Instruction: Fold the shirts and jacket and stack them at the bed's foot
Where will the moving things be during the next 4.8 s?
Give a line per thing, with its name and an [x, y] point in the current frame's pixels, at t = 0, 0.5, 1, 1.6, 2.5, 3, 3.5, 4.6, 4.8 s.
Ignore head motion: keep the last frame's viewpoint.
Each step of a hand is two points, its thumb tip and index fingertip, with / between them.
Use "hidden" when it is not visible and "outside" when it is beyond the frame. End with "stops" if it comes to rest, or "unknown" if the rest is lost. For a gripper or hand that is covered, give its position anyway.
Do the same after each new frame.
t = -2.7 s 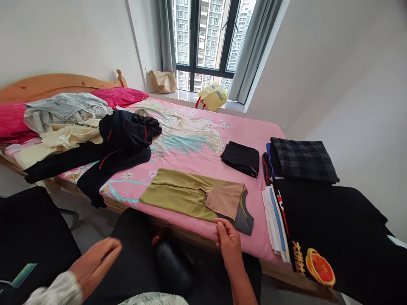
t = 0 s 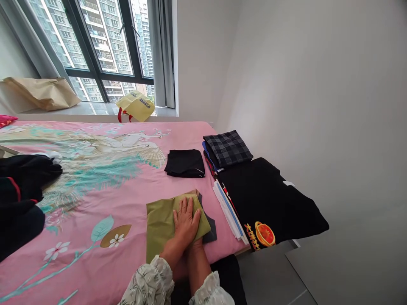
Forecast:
olive green panda shirt: [175, 225] [175, 220] [176, 218] [176, 219] [177, 228] [176, 228] [176, 229] [171, 233] [165, 216]
left hand: [197, 209]/[191, 199] [200, 210]/[195, 201] [189, 209]/[188, 200] [197, 220]/[191, 204] [154, 209]/[156, 206] [164, 239]/[165, 218] [165, 223]/[160, 207] [148, 262]/[152, 251] [127, 232]/[133, 223]

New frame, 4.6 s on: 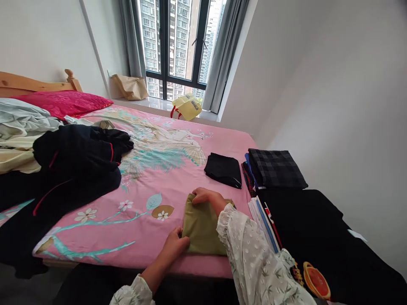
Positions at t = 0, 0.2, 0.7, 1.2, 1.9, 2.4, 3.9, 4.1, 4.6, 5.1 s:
olive green panda shirt: [205, 227] [205, 210] [189, 191] [187, 230] stops
left hand: [188, 243]/[191, 236] [181, 211]/[185, 205] [168, 205]/[174, 206] [147, 270]/[165, 258] [167, 198]/[169, 196] [166, 198]/[167, 195] [165, 198]/[168, 197] [165, 199]/[171, 198] [171, 197]/[169, 198] [171, 202]/[177, 196]
right hand: [197, 203]/[195, 201] [209, 179]/[204, 178] [216, 203]/[210, 199] [223, 262]/[210, 254] [216, 206]/[214, 206] [212, 198]/[212, 201] [209, 195]/[212, 201] [209, 196]/[211, 200] [209, 194]/[212, 200] [214, 196]/[212, 195]

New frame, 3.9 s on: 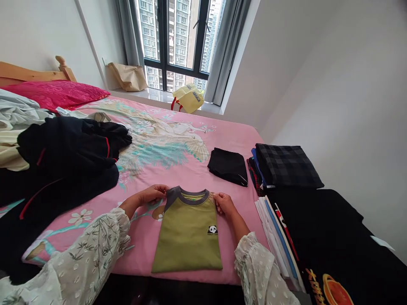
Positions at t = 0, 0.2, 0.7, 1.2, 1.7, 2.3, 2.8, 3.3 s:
left hand: [165, 197]/[169, 196] [165, 198]/[172, 197] [172, 195]/[170, 197] [172, 202]/[178, 195] [174, 206]/[173, 191] [177, 205]/[173, 191] [158, 223]/[155, 215] [168, 266]/[164, 264]
right hand: [213, 194]/[216, 199] [213, 194]/[216, 199] [213, 193]/[216, 199] [218, 195]/[216, 194] [209, 207]/[212, 194] [217, 195]/[215, 195] [224, 224]/[224, 221] [215, 254]/[218, 256]

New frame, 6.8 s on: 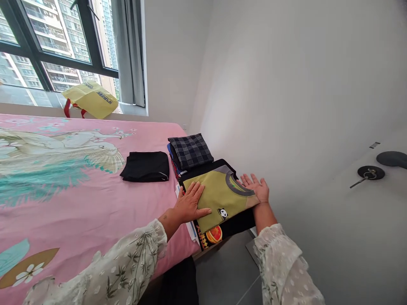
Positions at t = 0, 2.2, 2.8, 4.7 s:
olive green panda shirt: [218, 196] [187, 233] stops
left hand: [211, 211]/[204, 186] outside unknown
right hand: [262, 175]/[248, 172] outside outside unknown

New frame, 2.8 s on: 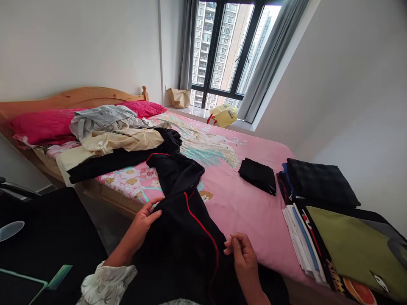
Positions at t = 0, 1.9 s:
black jacket with red piping: [181, 225] [181, 239]
right hand: [233, 240]/[230, 240] [187, 289]/[179, 273]

